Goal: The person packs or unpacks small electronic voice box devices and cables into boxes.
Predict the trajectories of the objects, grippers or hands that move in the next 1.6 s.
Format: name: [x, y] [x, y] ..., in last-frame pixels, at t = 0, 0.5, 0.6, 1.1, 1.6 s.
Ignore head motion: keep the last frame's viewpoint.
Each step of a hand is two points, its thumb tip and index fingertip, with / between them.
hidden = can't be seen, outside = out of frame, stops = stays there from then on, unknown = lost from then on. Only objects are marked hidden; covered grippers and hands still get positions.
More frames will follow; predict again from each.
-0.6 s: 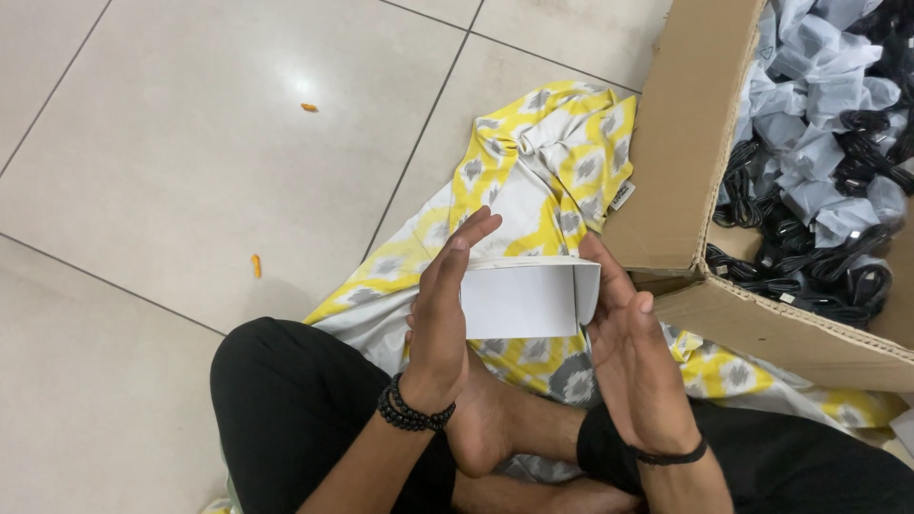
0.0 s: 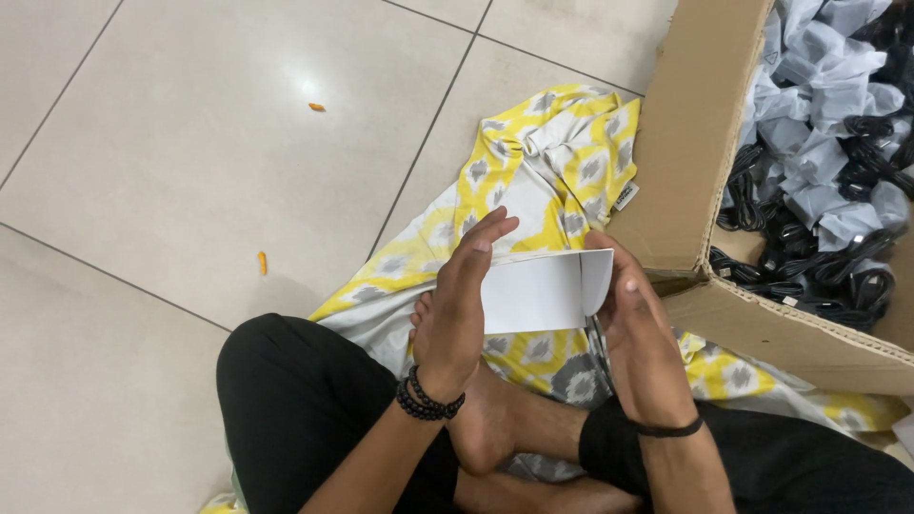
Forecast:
white JioVoiceBox carton: [540, 291] [539, 294] [538, 290] [563, 321] outside
left hand: [481, 242]/[517, 224] [472, 242]/[516, 242] [477, 245]/[516, 242] [517, 329]/[498, 265] outside
right hand: [635, 274]/[595, 239] [592, 278]/[597, 243] [590, 279]/[597, 245] [604, 327]/[615, 268] outside

